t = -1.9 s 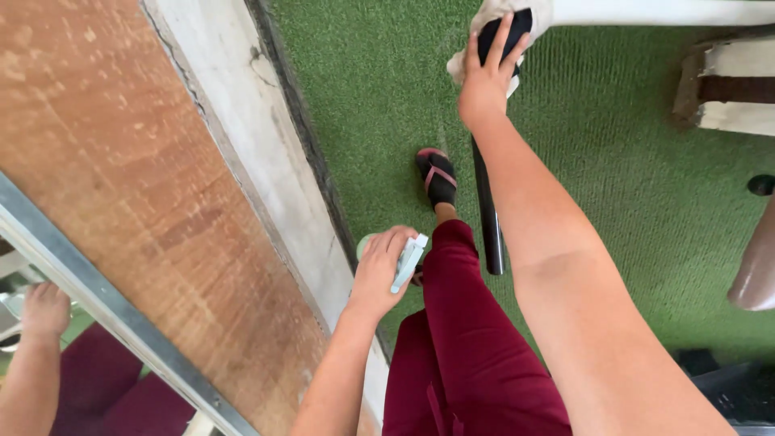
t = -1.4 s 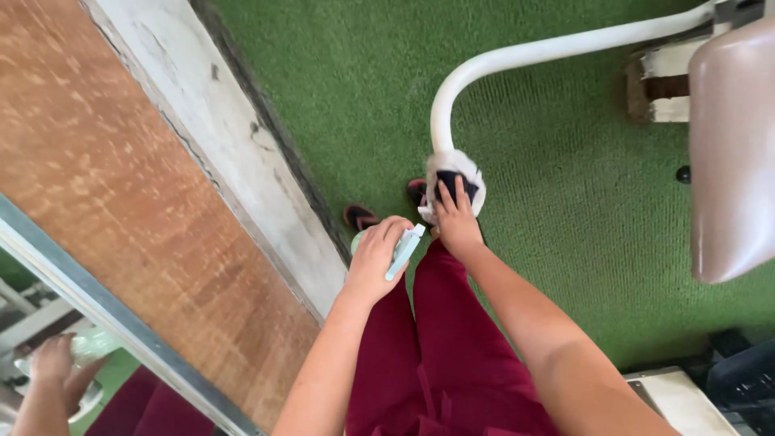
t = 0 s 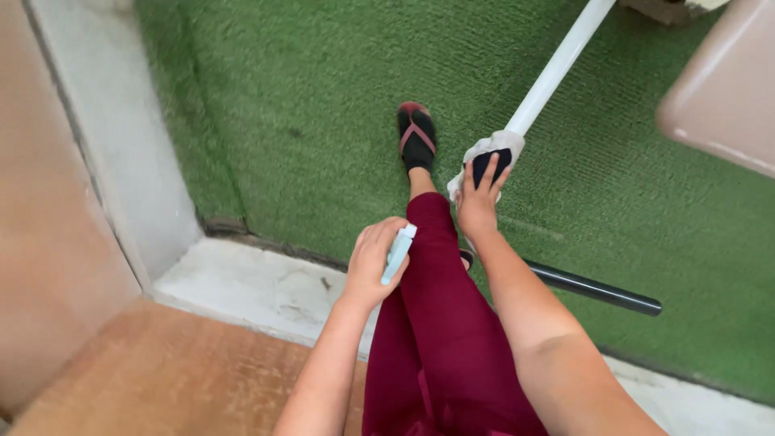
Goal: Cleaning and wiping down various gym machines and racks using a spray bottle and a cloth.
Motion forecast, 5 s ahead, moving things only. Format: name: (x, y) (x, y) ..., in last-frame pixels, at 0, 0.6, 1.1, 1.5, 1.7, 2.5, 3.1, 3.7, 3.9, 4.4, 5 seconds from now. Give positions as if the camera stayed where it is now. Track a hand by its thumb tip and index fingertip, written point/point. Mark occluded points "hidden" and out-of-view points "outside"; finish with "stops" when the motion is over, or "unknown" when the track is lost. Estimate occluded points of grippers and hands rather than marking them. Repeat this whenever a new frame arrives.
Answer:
pale green spray bottle: (395, 253) (437, 82) (436, 121) (341, 203) (260, 241) (286, 194) outside hidden hidden hidden hidden
black and white cloth: (489, 163) (602, 17) (539, 97) (469, 197) (361, 212) (275, 191) outside hidden hidden hidden hidden
left hand: (404, 254)/(403, 220) (448, 102)/(463, 66) (443, 143)/(471, 112) (350, 224)/(378, 192) (277, 248)/(296, 227) (292, 211)/(308, 172) outside unknown
right hand: (459, 192)/(467, 162) (573, 51)/(582, 15) (505, 129)/(516, 96) (445, 202)/(453, 192) (399, 203)/(383, 192) (325, 226)/(299, 162) unknown

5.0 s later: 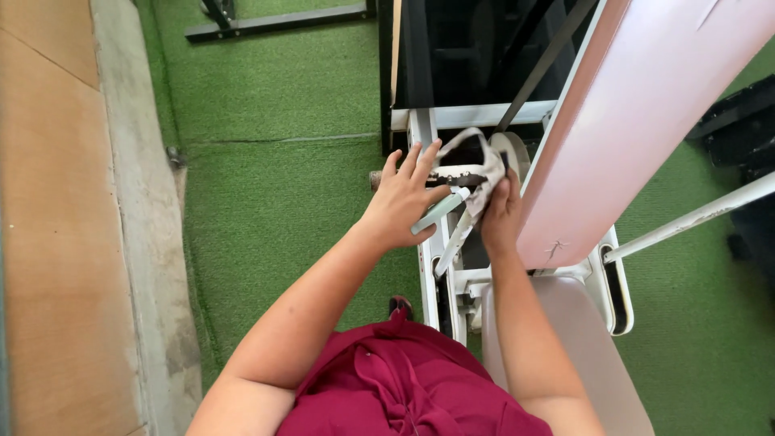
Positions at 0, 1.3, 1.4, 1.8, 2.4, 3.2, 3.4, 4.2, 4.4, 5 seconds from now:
pale green spray bottle: (438, 211) (428, 212) (429, 212) (432, 202) (434, 207) (410, 235) (338, 278) (246, 255) (252, 216) (290, 152)
black and white cloth: (475, 170) (449, 242) (446, 248) (434, 274) (441, 272) (440, 262) (379, 278) (256, 217) (259, 172) (320, 127)
left hand: (432, 227)/(449, 187) (429, 197)/(440, 186) (432, 192)/(439, 184) (443, 188)/(446, 184) (444, 190)/(450, 185) (405, 239)/(411, 212) (335, 287)/(349, 268) (253, 263)/(254, 245) (259, 227)/(262, 207) (288, 162)/(300, 148)
right hand: (492, 180)/(485, 170) (468, 222)/(457, 221) (461, 226)/(450, 228) (447, 253)/(440, 255) (451, 266)/(447, 253) (468, 262)/(453, 242) (406, 276)/(389, 261) (265, 215)/(259, 214) (271, 170)/(263, 171) (345, 120)/(329, 116)

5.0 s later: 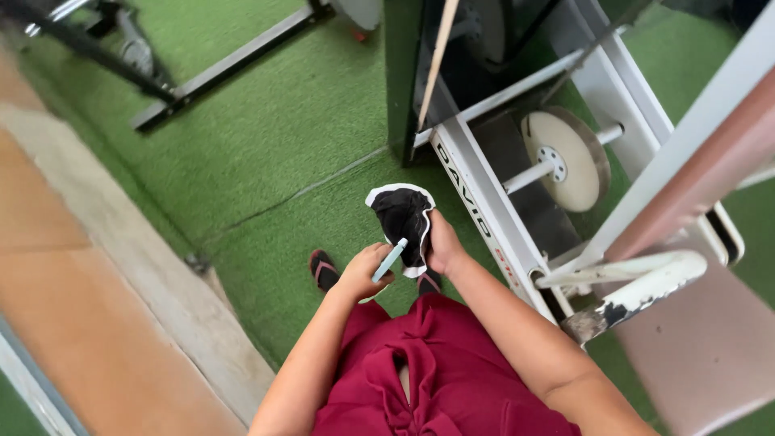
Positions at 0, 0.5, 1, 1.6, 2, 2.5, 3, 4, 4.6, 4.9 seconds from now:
pale green spray bottle: (385, 264) (346, 226) (383, 209) (398, 190) (405, 191) (399, 187) (377, 196) (295, 137) (313, 134) (328, 129)
black and white cloth: (402, 223) (405, 227) (535, 248) (469, 150) (500, 197) (508, 200) (421, 122) outside (400, 40) outside
left hand: (389, 276)/(393, 254) (341, 238)/(361, 218) (382, 217)/(401, 201) (398, 199)/(415, 182) (404, 201)/(423, 185) (398, 194)/(415, 178) (376, 203)/(392, 185) (304, 144)/(322, 117) (320, 141)/(335, 113) (335, 139)/(347, 110)
right hand: (426, 204)/(406, 207) (428, 223)/(416, 214) (520, 255)/(524, 257) (453, 164)/(467, 140) (478, 200)/(498, 193) (493, 199)/(510, 190) (427, 131)/(422, 126) outside (403, 74)/(396, 36) outside

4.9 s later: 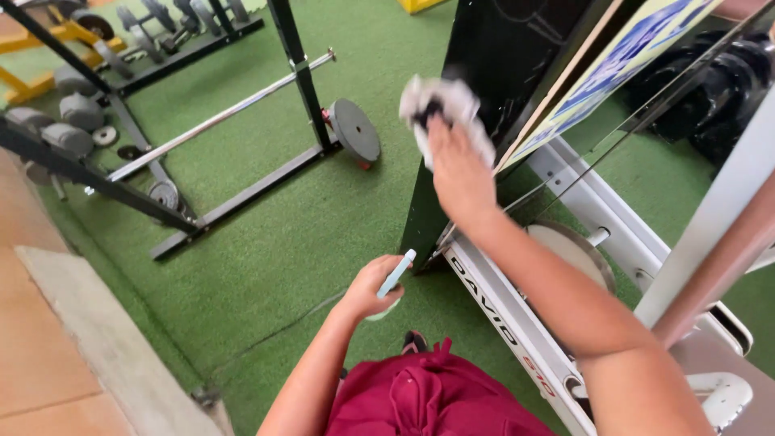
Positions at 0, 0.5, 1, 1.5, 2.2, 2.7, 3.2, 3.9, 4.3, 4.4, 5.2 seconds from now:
pale green spray bottle: (391, 281) (387, 267) (370, 240) (412, 276) (662, 167) outside outside (772, 148) (770, 144) (771, 144) (767, 149)
black and white cloth: (443, 116) (431, 116) (440, 240) (446, 268) outside outside outside (737, 275) outside outside (753, 246)
left hand: (398, 289)/(407, 264) (394, 276)/(401, 251) (371, 252)/(386, 232) (416, 285)/(432, 272) (672, 175)/(707, 149) outside outside outside outside outside (772, 147)/outside
right hand: (447, 159)/(441, 120) (430, 163)/(420, 128) (432, 252)/(434, 246) (457, 283)/(462, 269) outside outside outside (748, 263)/(751, 268) outside (763, 193)/outside (742, 263)/(736, 259)

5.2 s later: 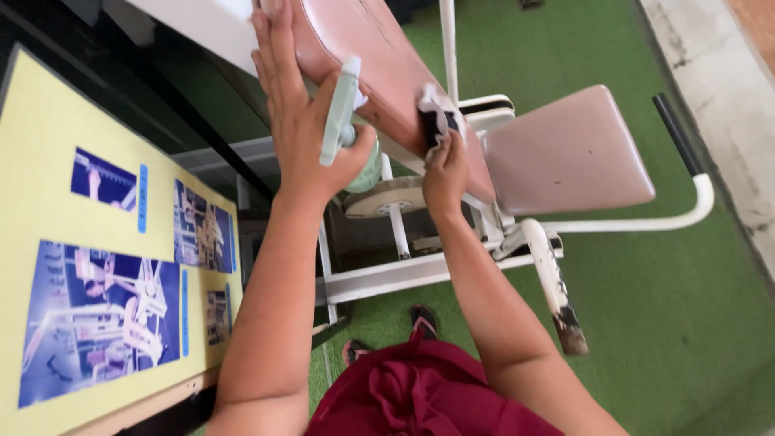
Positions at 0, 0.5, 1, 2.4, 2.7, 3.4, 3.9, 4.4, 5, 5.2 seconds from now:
pale green spray bottle: (350, 133) (401, 263) (405, 344) (773, 331) (690, 265) (517, 180) (475, 146) (460, 157) stops
black and white cloth: (440, 121) (433, 212) (443, 325) outside (716, 223) (470, 151) (423, 56) (480, 155) (400, 63) (432, 108)
left hand: (351, 124)/(354, 98) (416, 268)/(421, 232) (424, 346)/(428, 317) outside (712, 257)/(735, 229) (515, 151)/(500, 142) (469, 137)/(462, 118) (452, 145)/(440, 134) stops
right hand: (450, 141)/(444, 135) (462, 216)/(448, 210) (442, 316)/(441, 303) outside outside/(741, 192) (474, 120)/(456, 129) (412, 83)/(411, 50) (466, 146)/(473, 145) (417, 52)/(400, 62) (445, 98)/(436, 109)

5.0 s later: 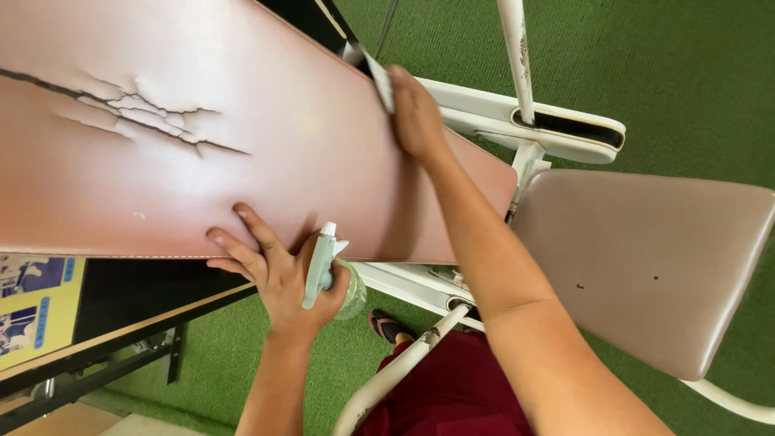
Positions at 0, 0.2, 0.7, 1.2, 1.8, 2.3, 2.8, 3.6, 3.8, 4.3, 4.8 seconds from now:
pale green spray bottle: (332, 275) (335, 272) (344, 269) (321, 296) outside outside outside (109, 425) (101, 409) (41, 393) (16, 404)
black and white cloth: (377, 78) (457, 124) (499, 249) (405, 261) outside outside outside (189, 279) (154, 284) outside (52, 320)
left hand: (330, 257)/(329, 232) (332, 255)/(329, 236) (343, 250)/(337, 220) (331, 297)/(321, 275) outside outside outside (119, 428)/(97, 410) (111, 413)/(92, 395) (49, 401)/(37, 382) (19, 413)/(20, 396)
right hand: (398, 76)/(392, 68) (474, 121)/(468, 123) (506, 233)/(494, 237) (419, 241)/(398, 238) outside outside outside (212, 298)/(199, 284) (176, 311)/(170, 291) outside (76, 342)/(50, 325)

